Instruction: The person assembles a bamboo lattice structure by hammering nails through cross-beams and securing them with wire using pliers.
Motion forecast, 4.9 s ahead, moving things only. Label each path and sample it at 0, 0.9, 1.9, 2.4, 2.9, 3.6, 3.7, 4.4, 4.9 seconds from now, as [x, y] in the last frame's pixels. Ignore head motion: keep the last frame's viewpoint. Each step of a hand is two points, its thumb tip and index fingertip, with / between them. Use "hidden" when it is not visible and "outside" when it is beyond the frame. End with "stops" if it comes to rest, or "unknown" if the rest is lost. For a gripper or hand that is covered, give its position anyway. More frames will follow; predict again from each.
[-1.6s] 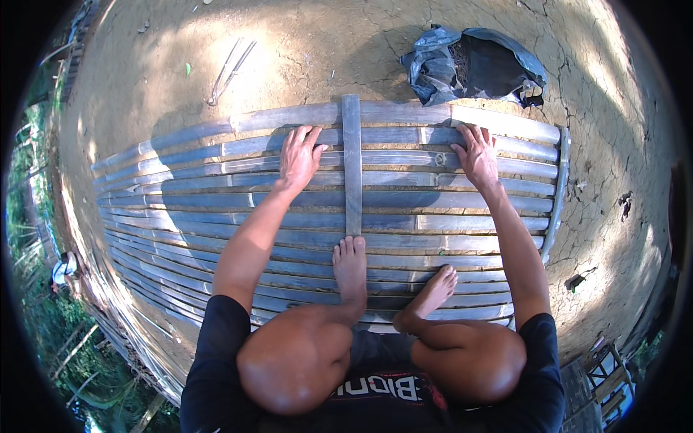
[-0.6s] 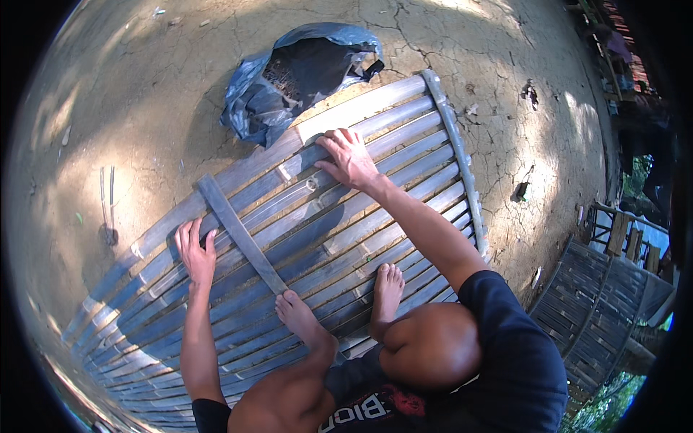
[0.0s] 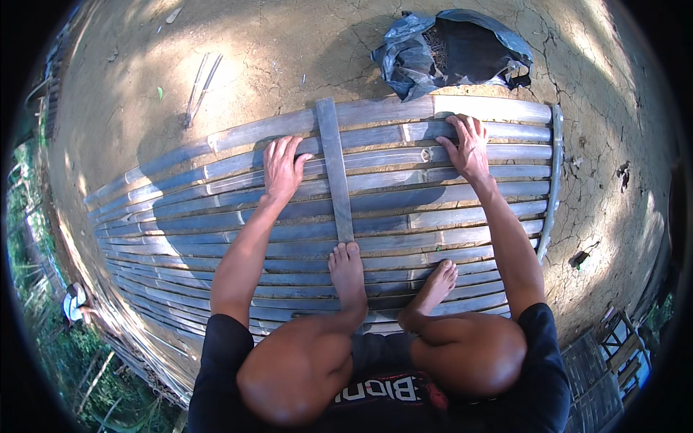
gray bamboo cross-strip: [341, 206] [341, 206] [341, 206] [341, 206] [341, 206] [345, 239] [347, 238] [342, 226] [345, 223]
left hand: [309, 154]/[299, 137] [315, 148]/[306, 133] [311, 163]/[298, 137] [330, 195]/[310, 151] [330, 201]/[310, 151] [322, 208]/[309, 154] unknown
right hand: [440, 138]/[449, 119] [448, 135]/[454, 114] [434, 137]/[435, 119] [317, 132]/[340, 92] [314, 122]/[321, 88] [309, 127]/[317, 90] [310, 127]/[318, 89] [327, 115]/[325, 92] [327, 118]/[325, 96]

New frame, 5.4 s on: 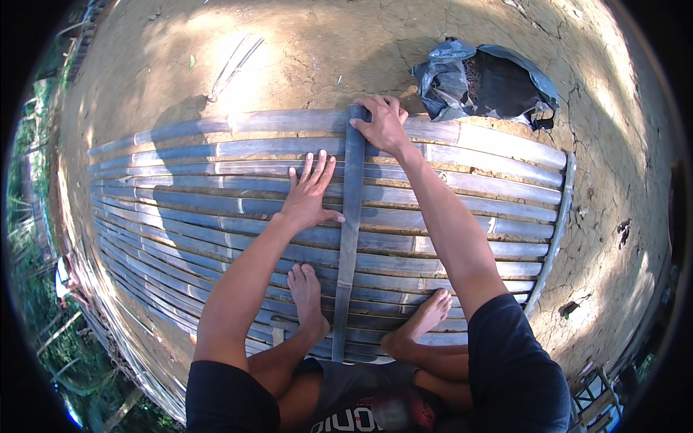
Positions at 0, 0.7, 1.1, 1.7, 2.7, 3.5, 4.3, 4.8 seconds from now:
right hand: [349, 124]/[352, 104] [343, 126]/[346, 105] [348, 126]/[351, 105] [371, 98]/[366, 85] [343, 148]/[351, 105] [374, 128]/[370, 106] [350, 137]/[354, 120] [460, 123]/[462, 125]

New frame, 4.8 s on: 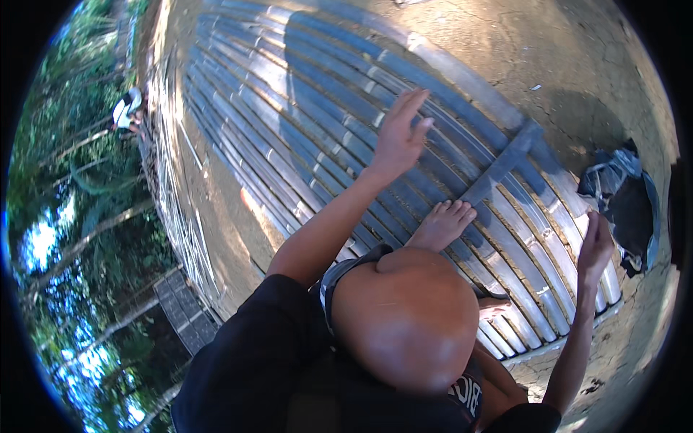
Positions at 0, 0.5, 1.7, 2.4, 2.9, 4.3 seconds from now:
wooden-handled hatchet: hidden hidden [563, 136] [566, 135] [584, 184] [532, 259]
left hand: [421, 128]/[412, 97] [341, 255]/[328, 237] [481, 207]/[495, 173] [483, 205]/[495, 171] [482, 157]/[494, 139] [612, 193]/[614, 190]
right hand: [591, 214]/[590, 213] [579, 236]/[578, 232] [579, 169]/[584, 151] [582, 170]/[585, 153] [569, 221]/[574, 219] [524, 296]/[523, 295]

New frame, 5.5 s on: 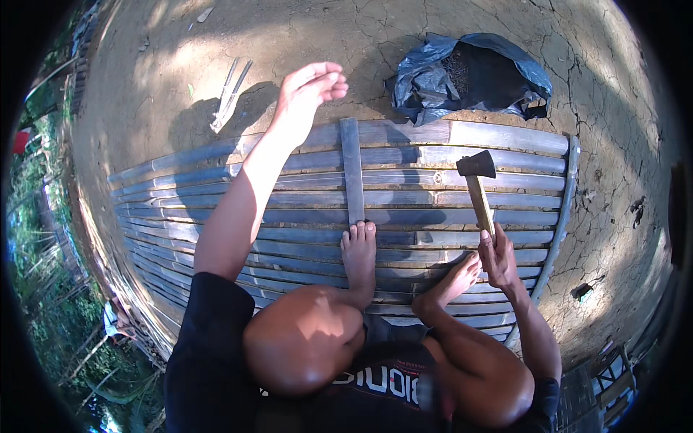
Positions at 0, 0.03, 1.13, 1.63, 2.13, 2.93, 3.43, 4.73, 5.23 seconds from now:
wooden-handled hatchet: [478, 189] [473, 187] [396, 149] [374, 142] [374, 141] [376, 137] [374, 142] [383, 135] [377, 137]
left hand: [334, 77]/[340, 67] [325, 88]/[330, 78] [347, 131]/[347, 127] [348, 132]/[349, 128] [349, 131]/[349, 128] [348, 131]/[349, 130] [349, 130]/[349, 129] [360, 165]/[351, 183] [361, 164]/[352, 182]
right hand: [483, 232]/[484, 237] [482, 231]/[484, 235] [399, 191]/[408, 194] [385, 184]/[396, 171] [385, 182]/[394, 172] [382, 177]/[391, 170] [379, 179]/[388, 167] [389, 174]/[397, 160] [387, 175]/[393, 164]

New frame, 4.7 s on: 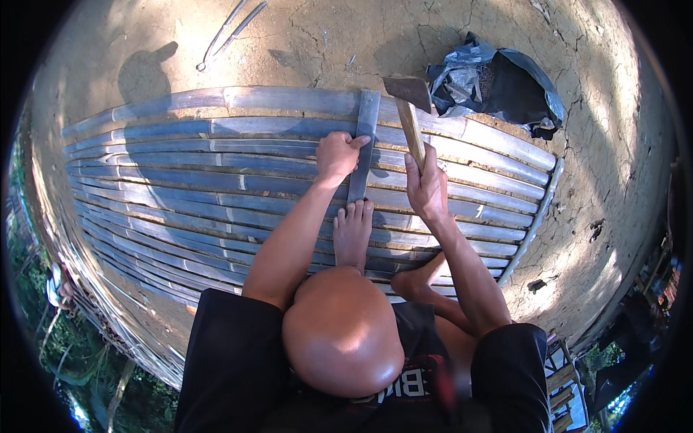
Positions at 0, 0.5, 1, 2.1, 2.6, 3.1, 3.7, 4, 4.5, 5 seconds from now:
wooden-handled hatchet: [409, 118] [396, 116] [407, 118] [402, 121] [439, 127] [433, 134] [460, 162] [477, 172] [467, 163] [404, 101]
left hand: [368, 139]/[354, 156] [370, 139]/[357, 156] [371, 139]/[355, 158] [370, 140]/[356, 158] [370, 122]/[357, 123] [369, 103]/[365, 100] [477, 80]/[476, 78] [476, 81]/[474, 78] [437, 70]/[436, 64] [370, 182]/[373, 179]
right hand: [408, 158]/[416, 145] [399, 157]/[407, 147] [400, 154]/[408, 147] [405, 162]/[413, 149] [434, 164]/[443, 154] [429, 176]/[437, 165] [446, 191]/[448, 185] [460, 196]/[458, 193] [451, 189]/[453, 184] [422, 127]/[431, 131]

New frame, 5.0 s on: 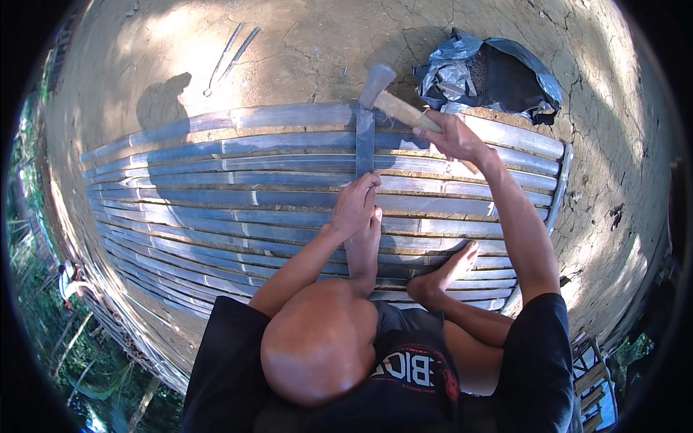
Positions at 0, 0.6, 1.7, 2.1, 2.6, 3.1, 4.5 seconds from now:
wooden-handled hatchet: [396, 104] [398, 98] [393, 114] [404, 104] [398, 102] [395, 126] [418, 100]
long-handled metal pliers: [228, 61] [228, 61] [228, 61] [228, 61] [228, 61] [228, 61] [250, 59]
left hand: [374, 187]/[376, 184] [375, 189]/[376, 185] [374, 186]/[374, 184] [375, 188]/[376, 186] [376, 190]/[376, 185] [375, 195]/[376, 188] [249, 77]/[248, 70]
right hand: [416, 127]/[427, 130] [414, 127]/[424, 127] [413, 139]/[427, 136] [416, 138]/[427, 140] [421, 137]/[431, 132] [418, 137]/[432, 130] [431, 145]/[436, 125]

